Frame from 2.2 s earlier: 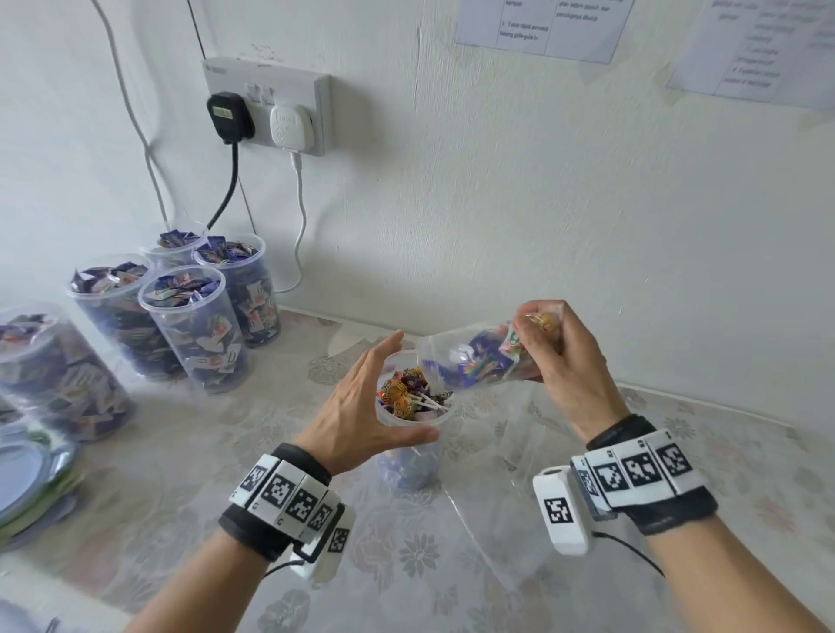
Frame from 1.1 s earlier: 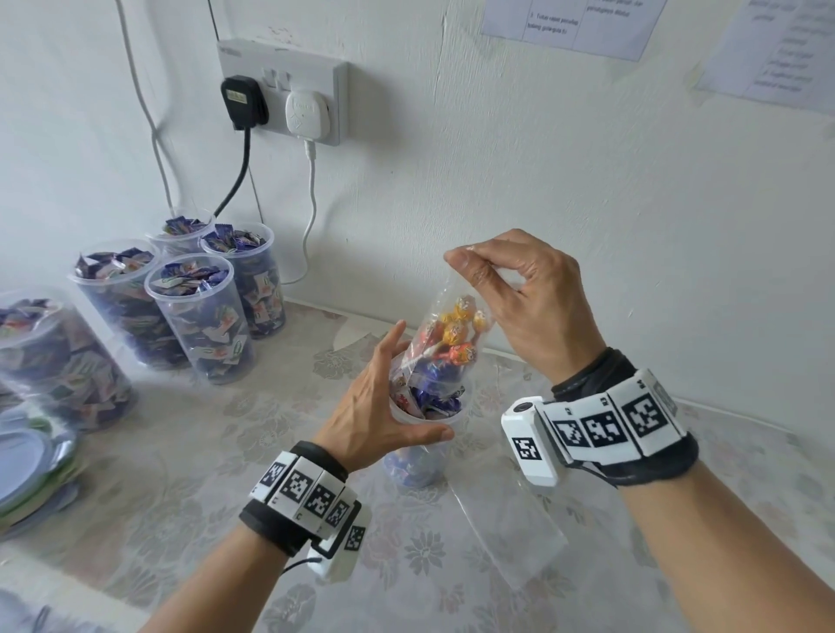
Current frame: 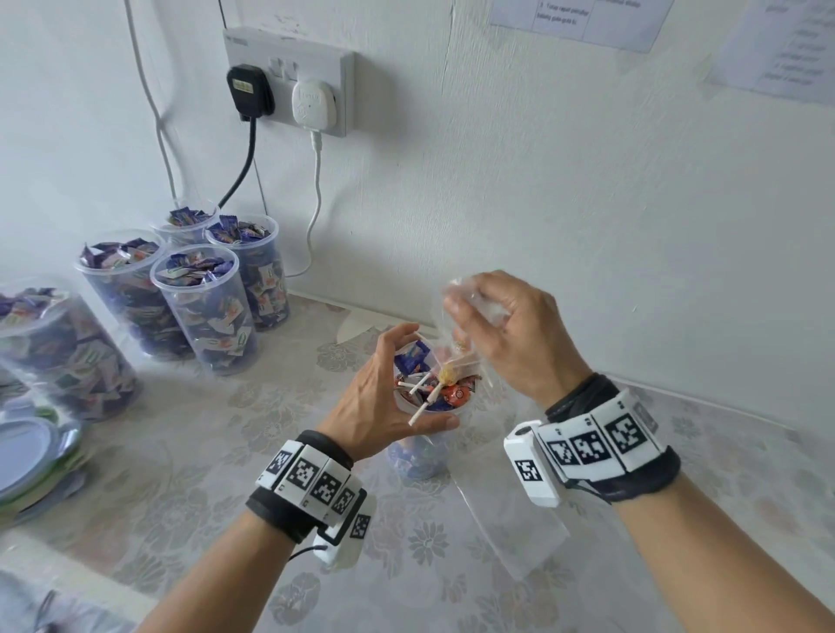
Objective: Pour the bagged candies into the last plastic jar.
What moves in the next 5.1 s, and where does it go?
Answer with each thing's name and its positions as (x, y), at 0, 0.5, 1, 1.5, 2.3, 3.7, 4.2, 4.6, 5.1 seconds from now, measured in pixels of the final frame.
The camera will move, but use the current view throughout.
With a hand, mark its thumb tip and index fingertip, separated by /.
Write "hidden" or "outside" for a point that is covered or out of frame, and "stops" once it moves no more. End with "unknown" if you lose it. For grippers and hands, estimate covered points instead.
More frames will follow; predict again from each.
clear plastic candy bag: (463, 326) (481, 302) (464, 322) (492, 295) (508, 288) (631, 457) (626, 477) (584, 472) (560, 487)
left hand: (456, 420)/(418, 328) (455, 421)/(413, 321) (459, 424)/(414, 320) (455, 423)/(414, 319) (459, 426)/(415, 320) (574, 408)/(574, 415) (586, 463)/(562, 413) (545, 489)/(535, 450) (534, 486)/(532, 449)
right hand: (454, 295)/(450, 294) (480, 303)/(470, 291) (456, 323)/(455, 323) (501, 279)/(488, 280) (521, 272)/(511, 264) (641, 495)/(627, 514) (613, 485)/(616, 472) (559, 495)/(563, 457) (552, 495)/(561, 444)

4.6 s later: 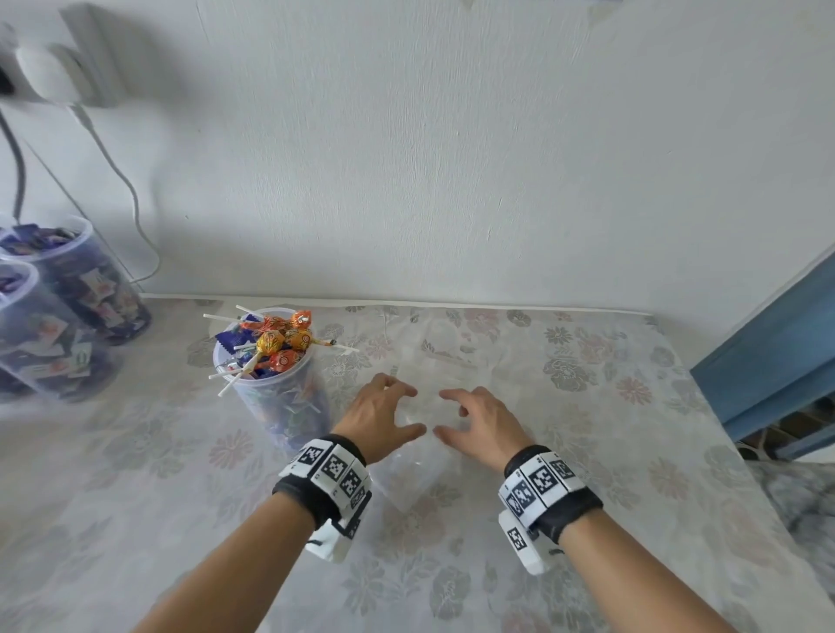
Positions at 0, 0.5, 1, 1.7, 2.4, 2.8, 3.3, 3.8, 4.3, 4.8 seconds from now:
clear plastic candy bag: (433, 398) (407, 424) stops
bunch of lollipops and wrapped candies: (269, 346) (269, 346) (269, 346) (247, 356) (263, 357) (271, 351) (261, 354) stops
left hand: (423, 423)/(415, 391) (410, 423)/(409, 390) (286, 452)/(269, 462) (282, 404)/(253, 344) (283, 402)/(249, 337) (278, 403)/(247, 336) (279, 401)/(250, 340) (277, 404)/(249, 341) (277, 404)/(247, 336) (275, 404)/(253, 347)
right hand: (435, 425)/(440, 390) (429, 427)/(436, 379) (332, 333)/(320, 294) (271, 351)/(247, 333) (271, 350)/(263, 360) (305, 337)/(282, 307) (237, 362)/(239, 352) (253, 363)/(247, 368) (227, 357)/(229, 328) (248, 356)/(258, 371)

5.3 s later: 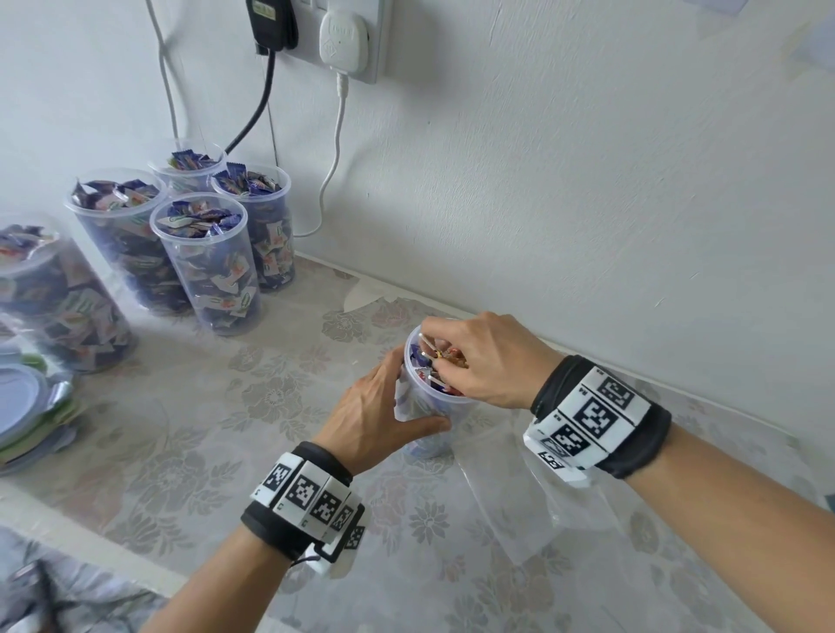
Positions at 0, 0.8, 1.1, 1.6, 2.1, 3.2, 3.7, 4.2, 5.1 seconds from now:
clear plastic candy bag: (574, 499) (574, 499) (574, 499) (574, 499) (574, 499) (574, 499) hidden hidden (569, 459)
left hand: (450, 423)/(421, 342) (449, 422)/(419, 343) (450, 419)/(420, 341) (450, 420)/(421, 342) (449, 420)/(420, 342) (448, 424)/(422, 340) (440, 426)/(416, 339) (439, 422)/(421, 346) (509, 485)/(486, 459)
right hand: (435, 357)/(437, 356) (455, 357)/(447, 368) (449, 329)/(446, 311) (460, 348)/(430, 338) (442, 356)/(436, 365) (435, 382)/(432, 380) (495, 345)/(477, 327) (465, 420)/(469, 361) (570, 461)/(592, 439)

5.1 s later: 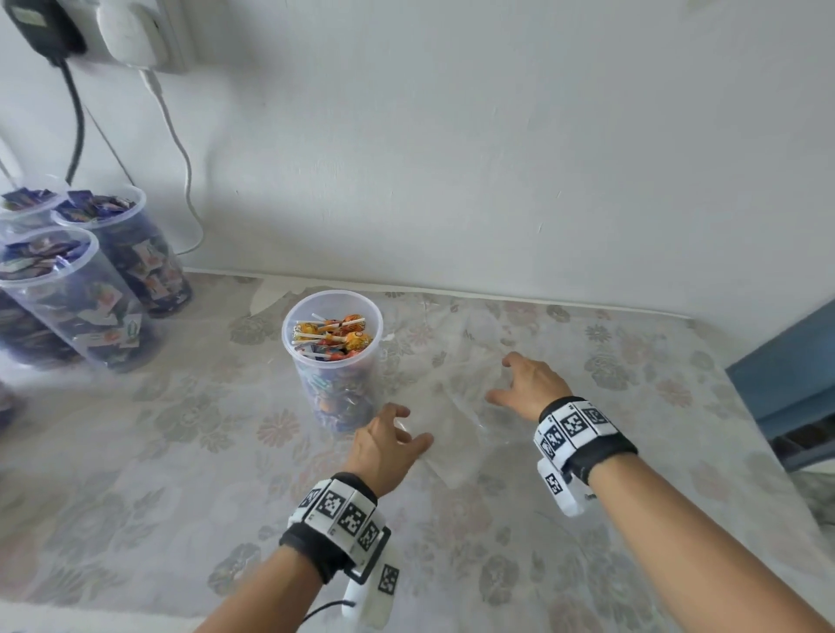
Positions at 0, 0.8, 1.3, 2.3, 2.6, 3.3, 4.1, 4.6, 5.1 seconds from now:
clear plastic candy bag: (485, 392) (499, 359) (499, 359) (499, 359) (503, 364) (506, 376) (748, 599) outside outside
flat clear plastic bag: (444, 431) (452, 409) (473, 411) (503, 379) (505, 375) (510, 382) (758, 609) outside outside
left hand: (432, 431)/(410, 414) (424, 407)/(413, 406) (437, 392)/(437, 395) (475, 355)/(475, 351) (489, 371)/(451, 342) (501, 365)/(486, 379) (726, 573)/(714, 550) outside outside
right hand: (487, 393)/(506, 369) (456, 406)/(474, 398) (478, 374)/(489, 387) (520, 355)/(517, 331) (528, 353)/(526, 340) (518, 377)/(522, 375) (791, 624)/(796, 632) outside outside

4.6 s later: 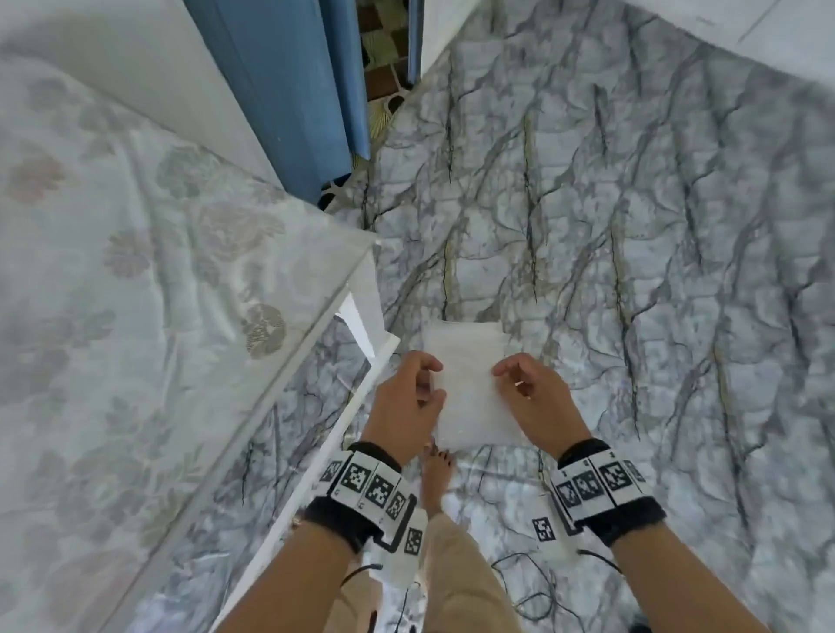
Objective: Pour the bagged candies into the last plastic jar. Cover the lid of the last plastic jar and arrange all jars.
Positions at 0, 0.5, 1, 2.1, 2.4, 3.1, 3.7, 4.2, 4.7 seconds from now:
clear plastic candy bag: (467, 382) (444, 388) (441, 385) hidden hidden hidden hidden hidden hidden
flat clear plastic bag: (467, 386) (445, 389) (441, 386) hidden hidden hidden hidden hidden hidden
left hand: (441, 391)/(440, 371) (429, 388)/(429, 380) (424, 396)/(426, 387) (292, 528)/(300, 480) outside unknown
right hand: (501, 379)/(494, 377) (463, 391)/(456, 389) (455, 403)/(451, 398) (277, 464)/(261, 462) outside outside outside unknown

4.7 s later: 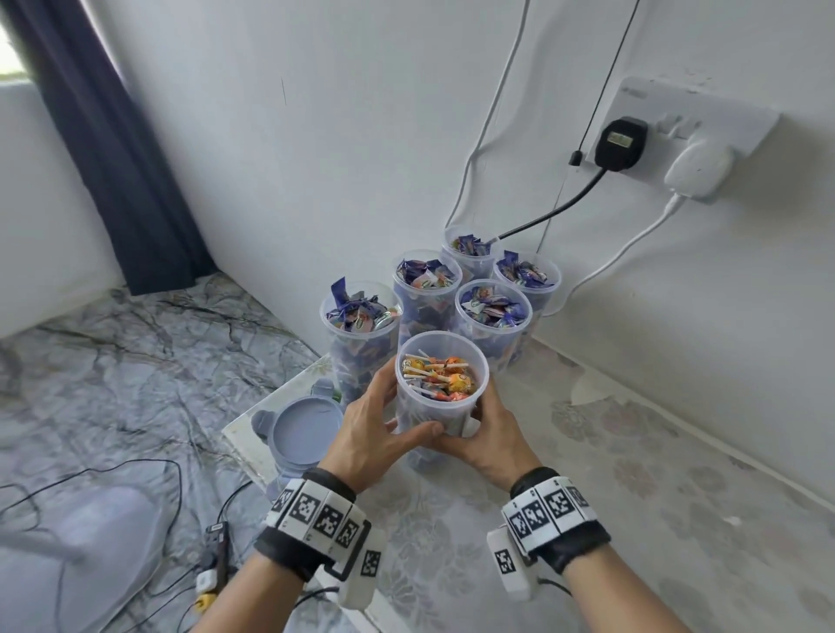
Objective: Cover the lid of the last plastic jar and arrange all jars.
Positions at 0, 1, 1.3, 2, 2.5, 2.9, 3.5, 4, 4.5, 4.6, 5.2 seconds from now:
clear plastic jar: (437, 398) (412, 410) (412, 410) (412, 410) (412, 410) (412, 410) (436, 405) (447, 427) (458, 432) (455, 433) (448, 434)
blue-grey clip lid: (307, 432) (309, 431) (313, 432) (411, 371) (442, 361) (442, 362) (444, 366) (463, 383) stops
left hand: (441, 427)/(411, 354) (259, 428)/(277, 412) (262, 438)/(279, 423) (349, 355)/(353, 347) (389, 341)/(394, 345) (390, 347)/(400, 343) (439, 421)/(410, 341) (408, 406)/(414, 395) (425, 427)/(420, 383) (429, 434)/(416, 382) (401, 391)/(408, 399)
right hand: (422, 440)/(457, 368) (364, 457)/(347, 430) (370, 445)/(354, 440) (479, 366)/(467, 357) (478, 357)/(489, 362) (483, 358)/(486, 358) (482, 375)/(475, 334) (492, 391)/(497, 354) (490, 398)/(496, 356) (486, 397)/(495, 360) (480, 406)/(500, 366)

